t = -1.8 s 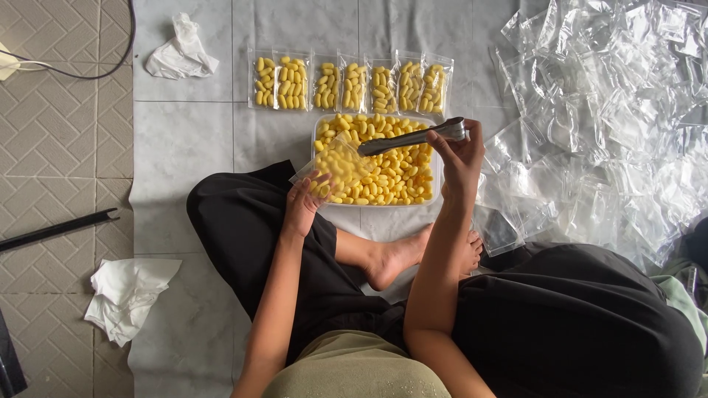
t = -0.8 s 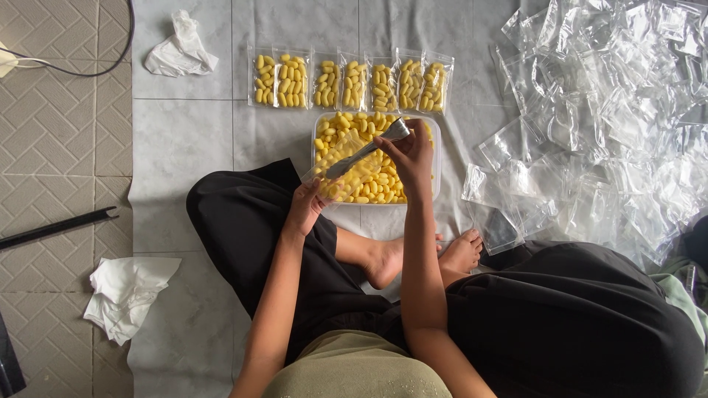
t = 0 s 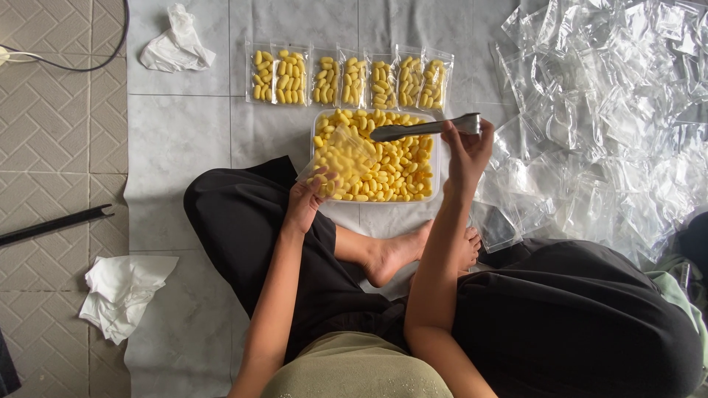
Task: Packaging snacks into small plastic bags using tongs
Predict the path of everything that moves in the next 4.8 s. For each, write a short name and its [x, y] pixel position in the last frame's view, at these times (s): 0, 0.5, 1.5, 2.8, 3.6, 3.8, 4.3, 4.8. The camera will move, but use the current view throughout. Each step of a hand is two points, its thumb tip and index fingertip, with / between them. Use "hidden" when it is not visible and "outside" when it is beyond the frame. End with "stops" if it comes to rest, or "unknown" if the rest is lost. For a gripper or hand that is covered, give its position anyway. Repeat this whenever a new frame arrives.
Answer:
metal tongs: [426, 128] [406, 152] [438, 131] [420, 140] [419, 148] [400, 152] [394, 154] [388, 157]
small clear zip bag with yellow snacks: [337, 161] [333, 159] [336, 163] [342, 168] [346, 174] stops
left hand: [319, 177]/[327, 166] [315, 176]/[322, 164] [316, 178]/[322, 165] [322, 182]/[328, 166] [328, 184]/[334, 168] stops
right hand: [445, 121]/[469, 119] [407, 146]/[429, 127] [461, 125]/[480, 121] [446, 128]/[453, 128] [439, 131]/[449, 128] [411, 136]/[427, 124] [401, 139]/[419, 126] [397, 144]/[413, 129]

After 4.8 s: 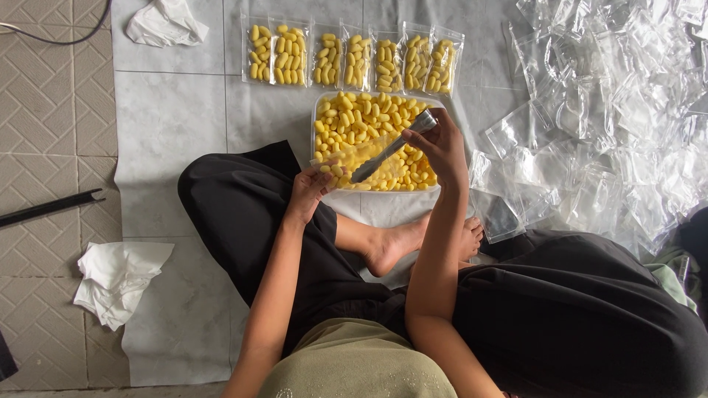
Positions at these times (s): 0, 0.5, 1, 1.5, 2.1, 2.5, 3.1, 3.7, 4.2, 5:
metal tongs: [394, 147] [391, 150] [396, 147] [385, 147] [397, 148] [394, 148] [393, 147] [448, 132] [445, 124] [433, 139]
small clear zip bag with yellow snacks: [353, 165] [355, 169] [354, 164] [354, 165] [351, 169] [351, 170] [351, 169] [332, 153] [332, 152] [344, 163]
left hand: [332, 172]/[334, 162] [350, 186]/[345, 159] [350, 185]/[347, 167] [349, 182]/[347, 168] [351, 185]/[349, 171] [350, 186]/[349, 172] [349, 184]/[346, 170] [325, 169]/[324, 159] [325, 169]/[324, 159] [340, 179]/[339, 167]
right hand: [404, 134]/[421, 117] [397, 135]/[415, 119] [403, 135]/[422, 118] [396, 137]/[415, 120] [401, 138]/[418, 113] [403, 138]/[420, 107] [398, 138]/[417, 107] [454, 127]/[479, 107] [458, 121]/[483, 107] [447, 128]/[467, 108]

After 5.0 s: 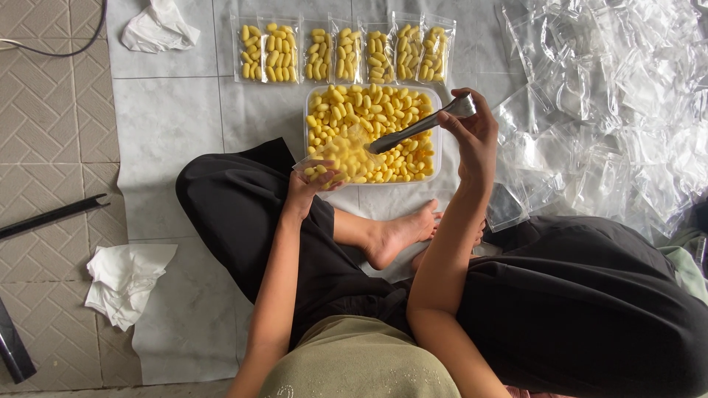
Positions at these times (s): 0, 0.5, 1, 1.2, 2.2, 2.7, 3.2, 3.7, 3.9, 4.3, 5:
metal tongs: [421, 126] [423, 124] [418, 123] [416, 122] [371, 135] [425, 106] [417, 109] [422, 112] [412, 114] [418, 117] [373, 128]
right hand: [435, 114]/[454, 92] [430, 113]/[454, 91] [420, 116]/[447, 88] [416, 116]/[443, 87] [371, 126]/[388, 97] [446, 98]/[467, 79] [420, 107]/[444, 86] [440, 101]/[462, 85] [432, 102]/[450, 86] [446, 99]/[454, 93] [381, 115]/[399, 91]

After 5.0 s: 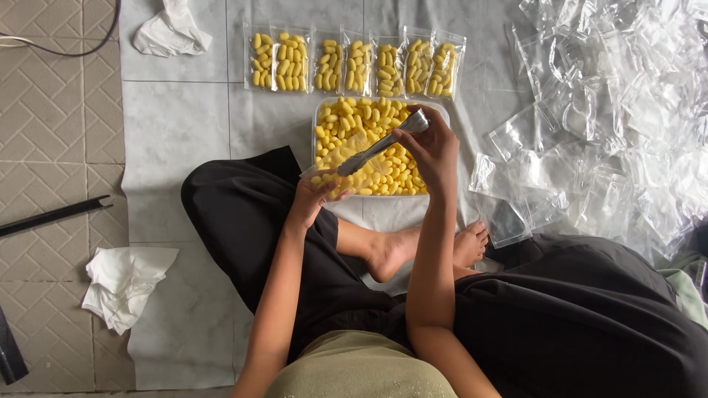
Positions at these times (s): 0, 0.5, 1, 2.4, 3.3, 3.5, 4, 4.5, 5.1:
metal tongs: [383, 144] [385, 138] [379, 138] [419, 121] [435, 131] [432, 133] [415, 140] [379, 137] [428, 114]
small clear zip bag with yellow snacks: [344, 166] [344, 164] [340, 163] [334, 156] [340, 161] [339, 163] [341, 168] [336, 160] [330, 153]
left hand: [335, 180]/[336, 168] [340, 179]/[342, 169] [334, 175]/[339, 167] [325, 171]/[329, 159] [331, 176]/[332, 163] [333, 178]/[333, 165] [339, 182]/[338, 169] [330, 175]/[332, 161] [322, 166]/[323, 153]
right hand: [392, 132]/[411, 108] [398, 126]/[417, 105] [390, 127]/[410, 101] [437, 121]/[461, 105] [460, 119]/[479, 107] [459, 121]/[475, 109] [437, 124]/[449, 113] [397, 123]/[412, 111] [452, 110]/[475, 100]

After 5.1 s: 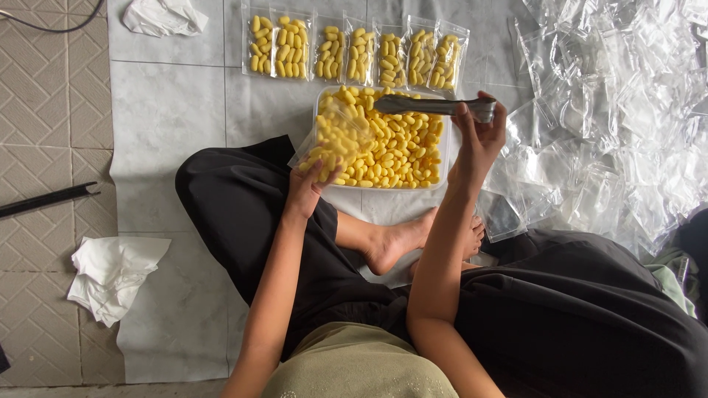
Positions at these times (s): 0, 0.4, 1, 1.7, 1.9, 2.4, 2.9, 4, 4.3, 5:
metal tongs: [435, 106] [438, 115] [439, 120] [439, 115] [437, 108] [440, 112] [440, 111] [439, 114] [427, 123] [437, 125]
small clear zip bag with yellow snacks: [331, 144] [300, 138] [312, 142] [317, 142] [319, 143] [319, 143] [330, 145] [326, 145] [335, 150] [340, 153]
left hand: [322, 157]/[323, 144] [293, 151]/[300, 142] [306, 157]/[311, 147] [310, 156]/[313, 146] [311, 156]/[314, 146] [311, 156]/[314, 147] [321, 159]/[321, 148] [317, 161]/[319, 151] [324, 166]/[327, 153] [330, 168]/[334, 153]
right hand: [460, 103]/[482, 94] [448, 111]/[473, 101] [447, 115]/[473, 103] [440, 120]/[459, 97] [443, 111]/[468, 92] [450, 110]/[473, 98] [472, 107]/[490, 98] [472, 113]/[494, 98] [451, 116]/[469, 101] [465, 112]/[479, 105]

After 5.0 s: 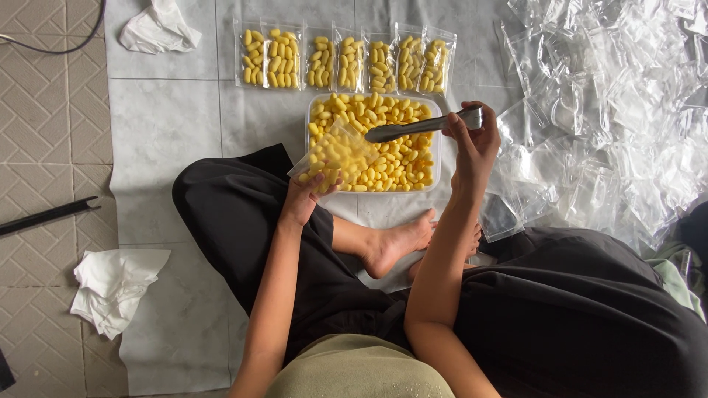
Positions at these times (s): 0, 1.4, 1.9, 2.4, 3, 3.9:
metal tongs: [425, 126] [429, 129] [410, 147] [389, 140] [434, 124] [417, 120]
small clear zip bag with yellow snacks: [333, 158] [333, 158] [348, 170] [339, 164] [325, 154] [332, 156]
left hand: [324, 173]/[327, 158] [323, 174]/[327, 162] [346, 184]/[344, 173] [339, 182]/[335, 167] [323, 169]/[318, 156] [328, 174]/[324, 159]
right hand: [451, 112]/[465, 105] [460, 117]/[470, 108] [427, 137]/[441, 116] [406, 128]/[418, 110] [451, 116]/[471, 107] [448, 113]/[464, 100]

